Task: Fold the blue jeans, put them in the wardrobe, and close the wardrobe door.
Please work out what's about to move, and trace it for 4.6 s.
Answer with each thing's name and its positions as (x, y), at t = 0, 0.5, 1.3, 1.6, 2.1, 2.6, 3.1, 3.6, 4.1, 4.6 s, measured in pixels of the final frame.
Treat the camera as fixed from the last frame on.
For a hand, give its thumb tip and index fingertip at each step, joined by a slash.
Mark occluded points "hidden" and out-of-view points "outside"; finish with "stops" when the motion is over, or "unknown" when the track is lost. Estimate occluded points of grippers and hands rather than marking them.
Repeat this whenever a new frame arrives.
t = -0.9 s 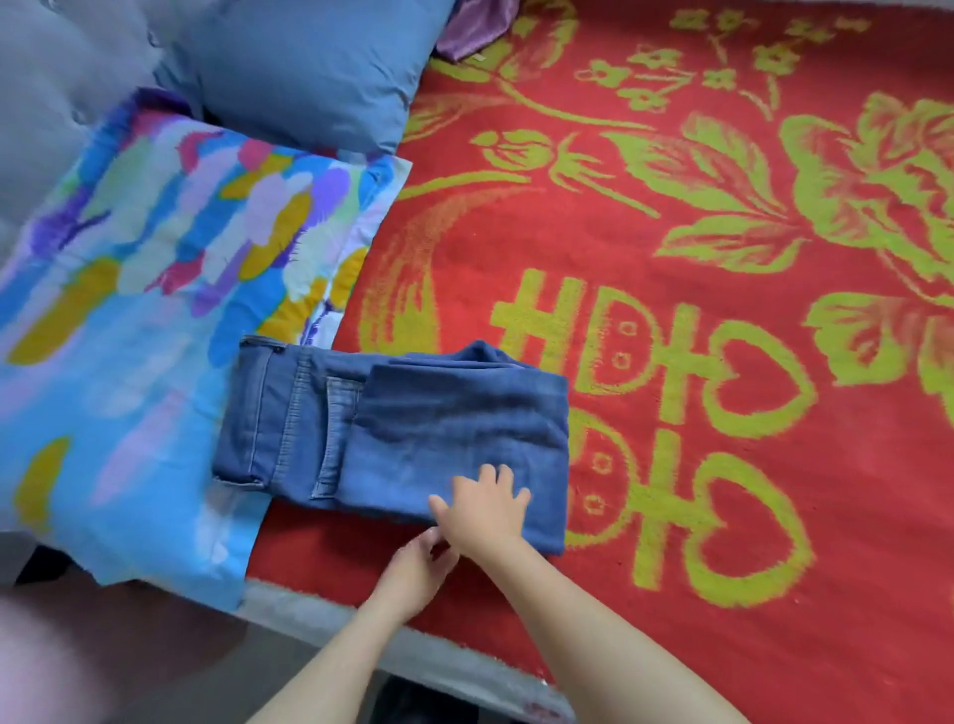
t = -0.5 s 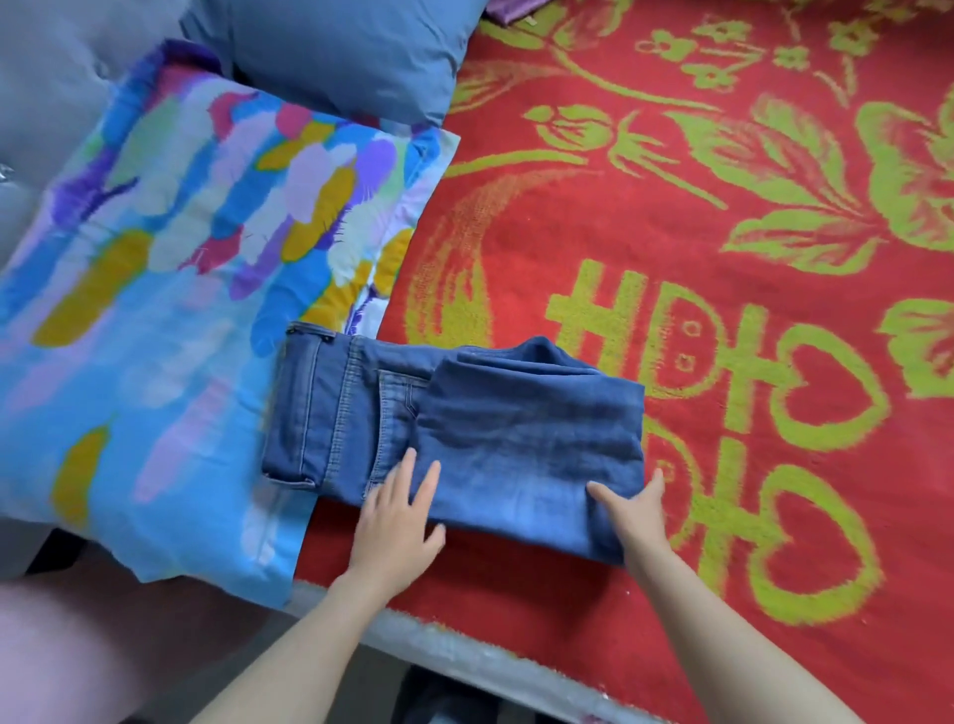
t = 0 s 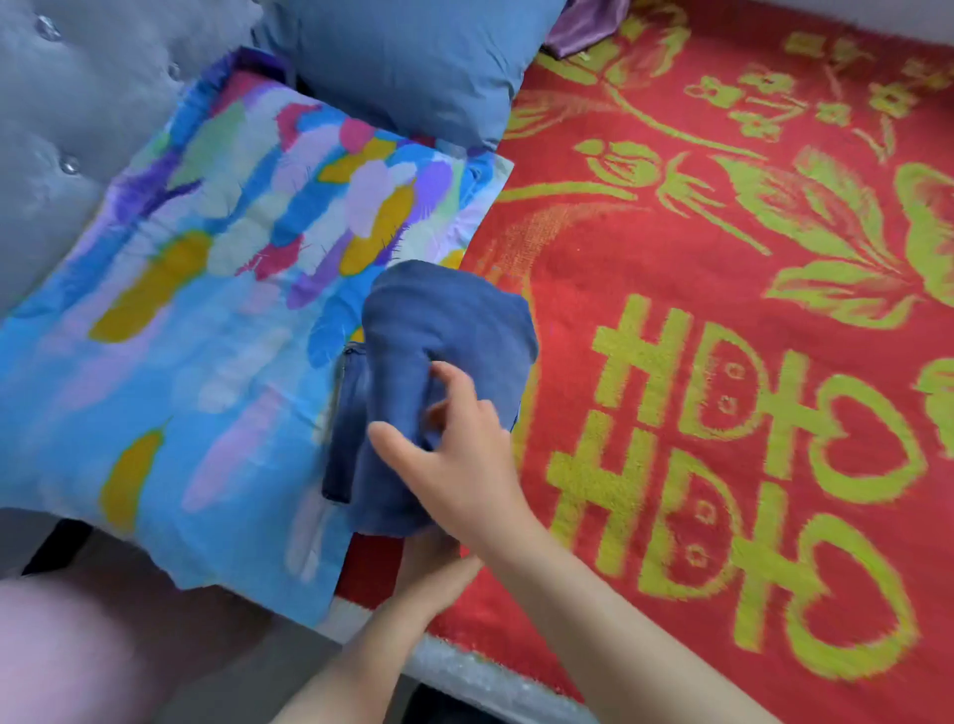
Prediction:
blue jeans: (432, 396) (381, 420) (403, 389) (368, 452) hidden hidden hidden hidden outside outside
left hand: (481, 555)/(477, 542) (352, 532)/(350, 480) (388, 447)/(402, 426) (351, 542)/(366, 485) outside unknown
right hand: (370, 418)/(410, 365) (393, 511)/(392, 460) (464, 450)/(441, 446) (503, 529)/(444, 492) outside unknown

